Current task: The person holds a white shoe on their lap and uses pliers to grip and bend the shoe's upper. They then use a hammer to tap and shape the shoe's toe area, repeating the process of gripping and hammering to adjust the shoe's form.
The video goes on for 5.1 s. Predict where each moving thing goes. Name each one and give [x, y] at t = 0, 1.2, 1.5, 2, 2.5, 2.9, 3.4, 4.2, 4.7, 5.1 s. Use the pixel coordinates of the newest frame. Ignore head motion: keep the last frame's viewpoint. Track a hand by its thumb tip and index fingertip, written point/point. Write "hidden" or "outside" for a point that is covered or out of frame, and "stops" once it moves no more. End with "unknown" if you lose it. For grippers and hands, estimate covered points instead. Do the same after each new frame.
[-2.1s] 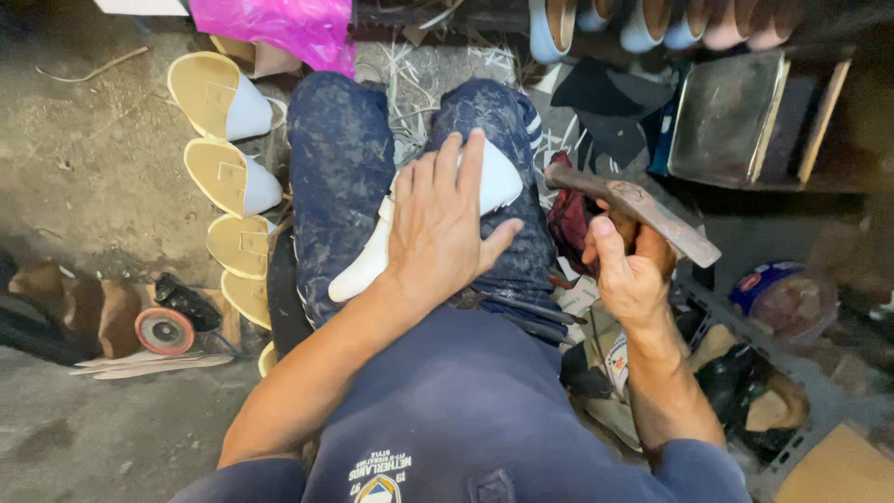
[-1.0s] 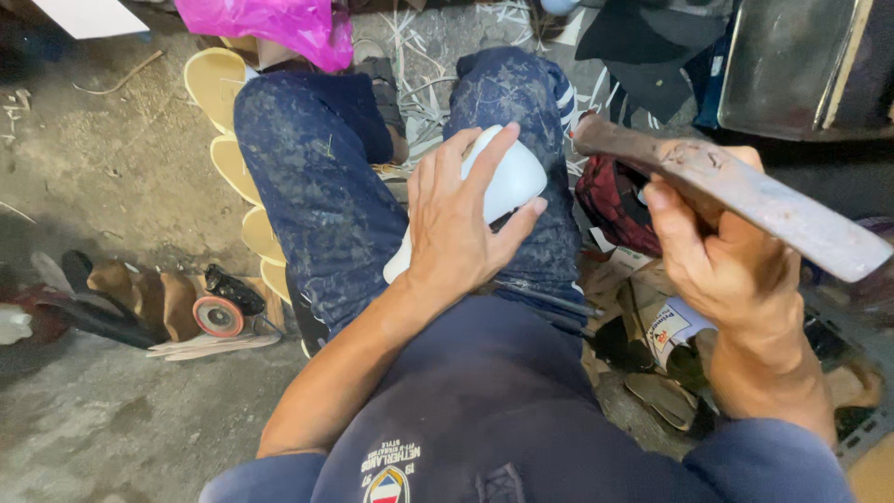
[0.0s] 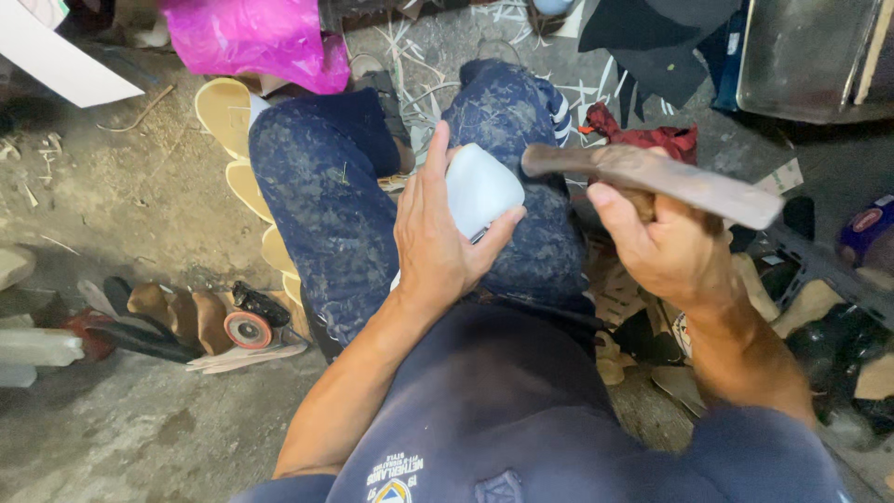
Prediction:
white shoe: [468, 207] [336, 287] [311, 293] [316, 294] [314, 287] [327, 286] [320, 277] [326, 271] [308, 284] [388, 242]
cobbler's hammer: [645, 176] [560, 290] [486, 307] [469, 273] [521, 246] [441, 295] [449, 274] [363, 354] [481, 222] [482, 229]
left hand: [519, 212]/[438, 131] [384, 308]/[331, 256] [356, 314]/[301, 270] [355, 304]/[287, 265] [335, 307]/[285, 257] [338, 307]/[289, 254] [327, 303]/[283, 251] [343, 288]/[301, 233] [299, 301]/[252, 249] [333, 237]/[331, 189]
right hand: [600, 198]/[630, 155] [516, 309]/[526, 287] [435, 313]/[443, 290] [429, 282]/[438, 264] [513, 238]/[512, 233] [406, 310]/[408, 279] [405, 284]/[406, 270] [335, 338]/[352, 315] [457, 248]/[457, 225] [451, 245]/[453, 247]

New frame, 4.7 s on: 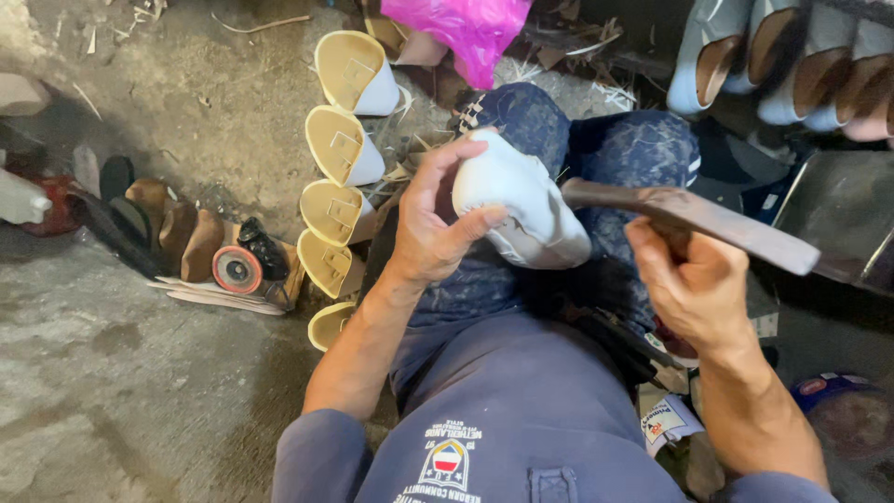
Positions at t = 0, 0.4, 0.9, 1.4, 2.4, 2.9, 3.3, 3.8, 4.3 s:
white shoe: [520, 204] [586, 202] [578, 187] [565, 185] [577, 183] [576, 175] [565, 184] stops
cobbler's hammer: [677, 217] [686, 220] [694, 202] [650, 165] [736, 190] [620, 201] [729, 219] [680, 190] [640, 208]
left hand: [504, 216]/[481, 153] [544, 178]/[549, 140] [484, 149]/[542, 142] [477, 148]/[541, 140] [469, 136]/[543, 126] [487, 146]/[544, 142] [481, 153]/[538, 147] [481, 153]/[538, 145] [481, 144]/[537, 142]
right hand: [641, 231]/[643, 214] [645, 225]/[632, 231] [643, 202]/[620, 236] [626, 181]/[625, 221] [690, 228]/[669, 199] [591, 217]/[604, 221] [623, 224]/[621, 221] [601, 217]/[601, 219] [599, 218]/[636, 221]

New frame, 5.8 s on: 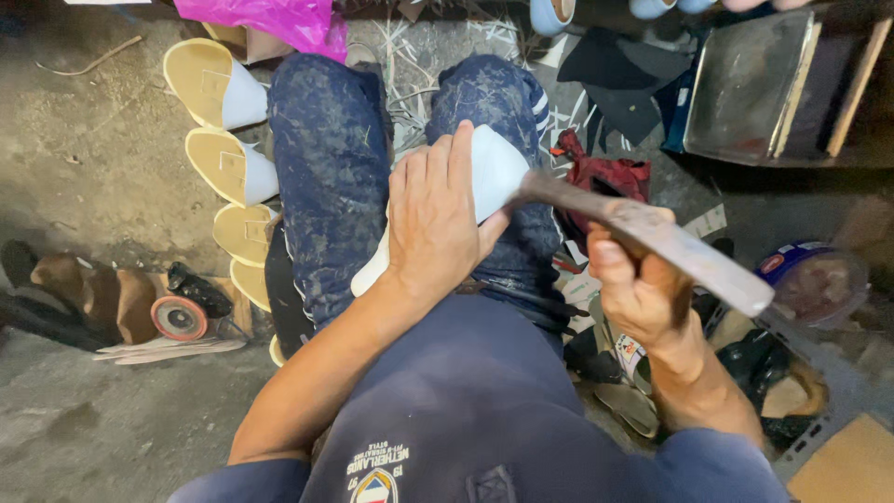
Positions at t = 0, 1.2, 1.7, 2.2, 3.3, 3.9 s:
white shoe: [440, 210] [410, 198] [418, 199] [412, 180] [424, 170] [422, 172]
cobbler's hammer: [636, 231] [591, 199] [668, 85] hidden hidden hidden
black metal pliers: [500, 298] [500, 298] [500, 298] [500, 298] [550, 254] [542, 236]
left hand: [504, 207]/[464, 125] [446, 219]/[428, 157] [443, 218]/[423, 149] [435, 162]/[409, 73] [463, 200]/[469, 120] [464, 199]/[468, 117]
right hand: [604, 237]/[603, 218] [563, 216]/[577, 182] [617, 91]/[615, 97] outside [554, 270]/[532, 251] [544, 258]/[535, 252]

